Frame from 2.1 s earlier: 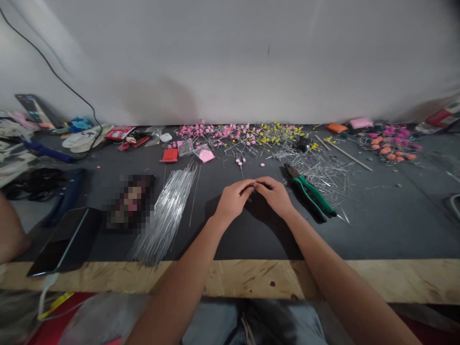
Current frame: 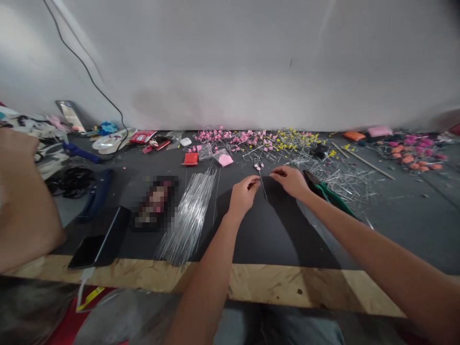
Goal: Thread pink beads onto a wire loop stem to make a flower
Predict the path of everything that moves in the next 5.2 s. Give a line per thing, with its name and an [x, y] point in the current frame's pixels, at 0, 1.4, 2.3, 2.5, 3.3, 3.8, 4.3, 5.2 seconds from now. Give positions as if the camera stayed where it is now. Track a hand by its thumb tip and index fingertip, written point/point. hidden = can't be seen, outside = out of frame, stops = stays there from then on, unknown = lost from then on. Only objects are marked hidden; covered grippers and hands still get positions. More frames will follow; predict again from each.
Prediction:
small pink clay lump: hidden [244, 184] [240, 175] [245, 177] [232, 175] [235, 178] [237, 177] [272, 190]
left hand: [259, 184]/[261, 178] [245, 175]/[245, 174] [240, 177]/[242, 174] [244, 178]/[243, 176] [231, 177]/[234, 176] [232, 178]/[238, 177] [274, 200]/[278, 192] [267, 191]/[268, 189]
right hand: [272, 176]/[272, 174] [281, 187]/[277, 184] [282, 185]/[280, 185] [281, 186]/[278, 184] [281, 186]/[276, 184] [275, 189]/[270, 190] [275, 192]/[271, 194] [272, 192]/[268, 189]

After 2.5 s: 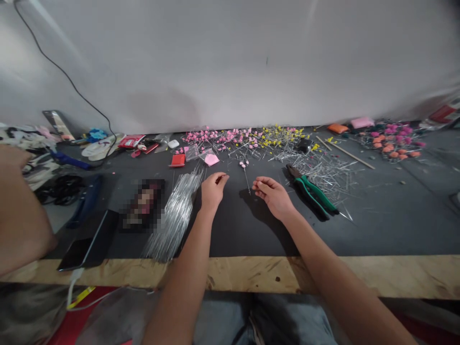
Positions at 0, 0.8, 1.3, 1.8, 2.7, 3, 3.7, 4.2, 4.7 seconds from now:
small pink clay lump: [227, 176] [216, 175] [219, 177] [217, 177] [250, 187] [249, 188] [224, 179] hidden hidden
left hand: [227, 177]/[227, 175] [215, 177]/[218, 175] [216, 178]/[223, 177] [253, 196]/[257, 188] [247, 189]/[249, 186] [248, 189]/[249, 186] [224, 182]/[226, 179] [225, 185]/[226, 176] [224, 172]/[227, 172]
right hand: [259, 183]/[258, 181] [259, 183]/[256, 181] [254, 186]/[251, 187] [253, 188]/[251, 191] [251, 189]/[249, 186] [252, 189]/[249, 187] [259, 183]/[258, 187] [257, 184]/[254, 183] [256, 186]/[253, 185]

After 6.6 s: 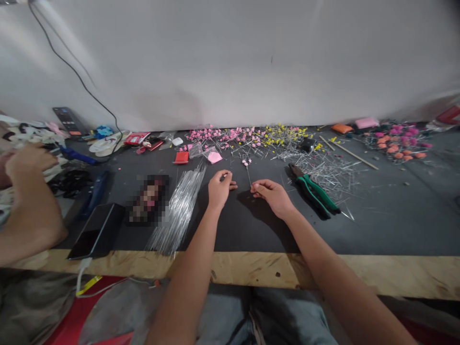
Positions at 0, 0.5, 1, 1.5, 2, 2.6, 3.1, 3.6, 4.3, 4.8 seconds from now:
left hand: [231, 172]/[230, 172] [227, 169]/[228, 170] [221, 165]/[222, 164] [222, 173]/[223, 172] [224, 173]/[225, 170] [227, 176]/[229, 172] [238, 198]/[236, 187] [242, 204]/[232, 188] [236, 194]/[224, 182] [234, 203]/[223, 188]

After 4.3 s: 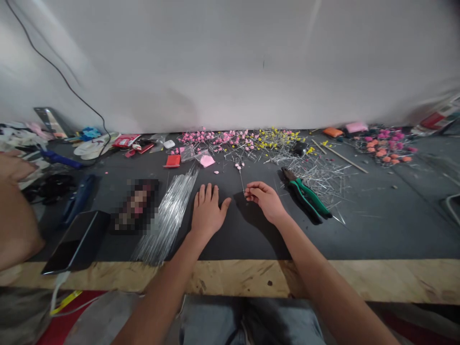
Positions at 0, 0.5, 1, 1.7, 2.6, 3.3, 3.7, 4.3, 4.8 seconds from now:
left hand: [228, 201]/[216, 187] [226, 210]/[215, 194] [217, 189]/[218, 185] [217, 193]/[221, 193] [228, 218]/[221, 201] stops

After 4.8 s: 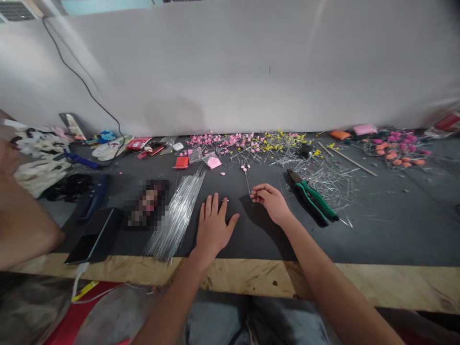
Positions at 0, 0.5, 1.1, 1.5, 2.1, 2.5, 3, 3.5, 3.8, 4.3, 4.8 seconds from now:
tiny pink clay piece: [227, 200] [227, 201] [226, 200] [226, 201] [227, 201] [234, 195] [245, 186] [251, 186] stops
left hand: [236, 216]/[226, 198] [236, 215]/[224, 199] [235, 216]/[223, 200] [236, 216]/[222, 199] [235, 216]/[223, 198] [236, 215]/[230, 197] [245, 192]/[244, 184] [250, 192]/[251, 185] [251, 193]/[253, 187] stops

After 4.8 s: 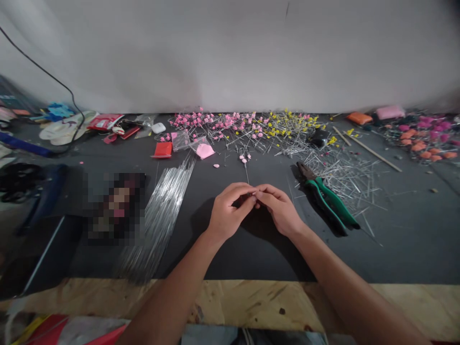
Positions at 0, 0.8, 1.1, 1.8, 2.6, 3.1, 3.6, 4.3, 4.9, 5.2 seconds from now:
wire stem with pink buds: [247, 171] [247, 171] [247, 171] [247, 171] [247, 171] [247, 171] [247, 171] [247, 171] [249, 173] [251, 182]
tiny pink clay piece: [254, 194] [255, 194] [254, 194] [253, 194] [254, 195] [253, 195] [253, 194] [245, 192] [224, 180] [226, 181]
left hand: [253, 199]/[258, 192] [253, 200]/[257, 195] [252, 200]/[255, 193] [251, 199]/[255, 194] [251, 200]/[255, 195] [251, 199]/[255, 194] [251, 199]/[255, 192] [245, 196]/[246, 192] [225, 185]/[223, 180] [227, 186]/[226, 182]
right hand: [257, 194]/[252, 196] [259, 193]/[256, 200] [257, 194]/[255, 198] [259, 194]/[258, 198] [257, 195]/[256, 198] [255, 194]/[252, 199] [256, 193]/[253, 195] [259, 191]/[257, 192] [254, 193]/[251, 183] [264, 206]/[259, 197]

